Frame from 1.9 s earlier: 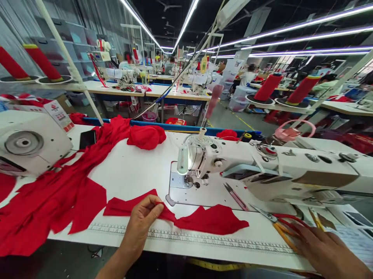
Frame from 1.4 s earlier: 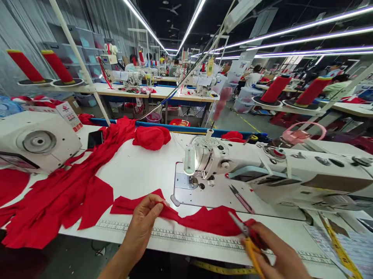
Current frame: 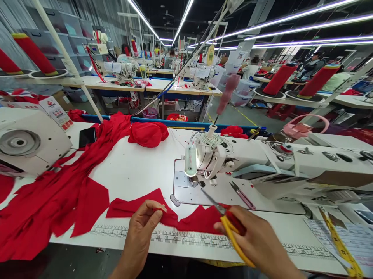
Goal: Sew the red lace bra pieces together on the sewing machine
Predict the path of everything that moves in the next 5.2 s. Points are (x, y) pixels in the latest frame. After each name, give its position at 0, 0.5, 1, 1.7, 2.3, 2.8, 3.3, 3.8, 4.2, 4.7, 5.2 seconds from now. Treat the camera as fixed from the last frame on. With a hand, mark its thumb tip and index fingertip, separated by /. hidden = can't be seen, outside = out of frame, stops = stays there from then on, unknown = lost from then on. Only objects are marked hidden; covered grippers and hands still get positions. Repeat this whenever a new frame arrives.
scissors with red and yellow handles: (226, 219) (295, 225) (303, 229) stops
long red fabric bra band: (177, 223) (179, 215) (180, 222) (190, 209) (192, 211) (199, 213) (192, 209) (190, 201) stops
left hand: (160, 209)/(160, 211) (168, 192)/(164, 195) (135, 205)/(138, 186) (201, 245)/(197, 214) (190, 228)/(191, 209) (201, 231)/(201, 212) (176, 205)/(188, 206) (178, 200)/(187, 197) (180, 197)/(184, 197) (176, 207)/(182, 198) (174, 211)/(181, 198)
right hand: (218, 220)/(230, 222) (285, 221)/(277, 215) (246, 228)/(236, 214) (202, 216)/(193, 208) (209, 218)/(198, 211) (216, 224)/(204, 217) (206, 211)/(197, 211) (202, 199)/(194, 197) (196, 199)/(192, 197) (201, 211)/(192, 197) (202, 211)/(193, 198)

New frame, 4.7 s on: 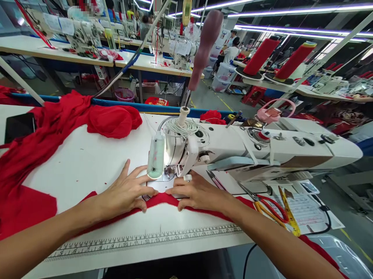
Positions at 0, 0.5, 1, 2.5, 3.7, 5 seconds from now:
left hand: (149, 207)/(155, 195) (146, 212)/(154, 196) (146, 218)/(157, 195) (154, 196)/(159, 200) (141, 272)/(147, 240) (150, 198)/(163, 194)
right hand: (175, 207)/(166, 194) (176, 207)/(167, 194) (173, 206)/(165, 194) (173, 205)/(166, 206) (174, 203)/(165, 204) (176, 198)/(167, 194)

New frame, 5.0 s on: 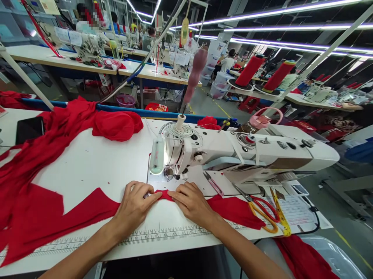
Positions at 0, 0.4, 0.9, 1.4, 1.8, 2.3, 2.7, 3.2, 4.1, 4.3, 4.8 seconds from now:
scissors with red and yellow handles: (259, 207) (259, 207) (259, 207) (259, 207) (259, 207) (259, 207) (259, 207) (259, 207) (260, 217) (214, 240) (205, 236)
left hand: (151, 196)/(163, 193) (155, 190)/(160, 191) (150, 201)/(157, 191) (148, 204)/(157, 188) (149, 204)/(156, 189) (159, 217)/(164, 199) (176, 227)/(176, 202) (188, 212)/(190, 220) (185, 210)/(186, 213) (187, 211)/(189, 215) (187, 210)/(186, 218)
right hand: (174, 196)/(167, 193) (172, 191)/(167, 192) (176, 201)/(167, 190) (176, 200)/(167, 191) (176, 202)/(167, 191) (201, 203)/(192, 198) (200, 213)/(192, 206) (209, 222)/(199, 209) (262, 222)/(259, 220) (212, 237)/(218, 235) (206, 233)/(208, 238)

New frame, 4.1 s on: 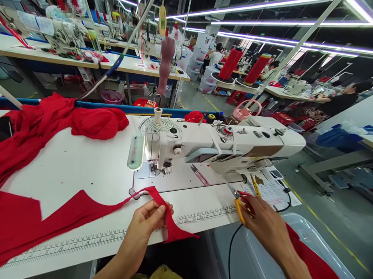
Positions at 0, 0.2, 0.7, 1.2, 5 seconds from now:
scissors with red and yellow handles: (240, 202) (198, 228) (189, 225) (237, 192) (242, 190)
long red fabric bra band: (149, 191) (153, 190) (154, 188) (147, 186) (137, 198)
left hand: (168, 203)/(171, 206) (170, 203)/(173, 207) (170, 203)/(170, 210) (166, 198)/(166, 205) (118, 224)/(119, 201)
right hand: (241, 206)/(239, 205) (196, 225)/(202, 222) (190, 222)/(193, 226) (244, 191)/(242, 186) (172, 200)/(164, 194)

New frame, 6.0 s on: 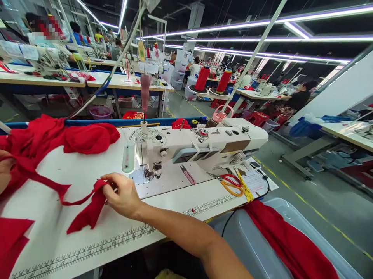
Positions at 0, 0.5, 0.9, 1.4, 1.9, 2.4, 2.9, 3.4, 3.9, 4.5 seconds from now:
long red fabric bra band: (63, 194) (46, 193) stops
red ribbon loop with white label: hidden hidden hidden (176, 170) (146, 199) (142, 197) (141, 191) (141, 190) (145, 190) (146, 186)
right hand: (108, 185)/(103, 180) (182, 243)/(172, 222) (183, 169)/(179, 168) (175, 175)/(173, 181) (151, 196)/(147, 196) (145, 194)/(148, 198) (144, 182)/(147, 186) (145, 177)/(148, 184) (146, 182)/(146, 187) (156, 182)/(148, 181)

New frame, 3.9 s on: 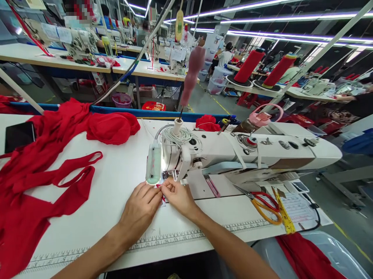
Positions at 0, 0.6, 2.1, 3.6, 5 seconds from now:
red lace bra cup: (111, 128) (111, 128) (111, 128) (100, 239) (117, 224)
left hand: (157, 197)/(165, 193) (154, 195)/(165, 189) (131, 157)/(132, 156) (124, 194)/(109, 200) (115, 160)/(110, 166)
right hand: (164, 185)/(163, 191) (175, 188)/(165, 183) (174, 196)/(166, 201) (163, 210)/(155, 205) (153, 245)/(149, 250)

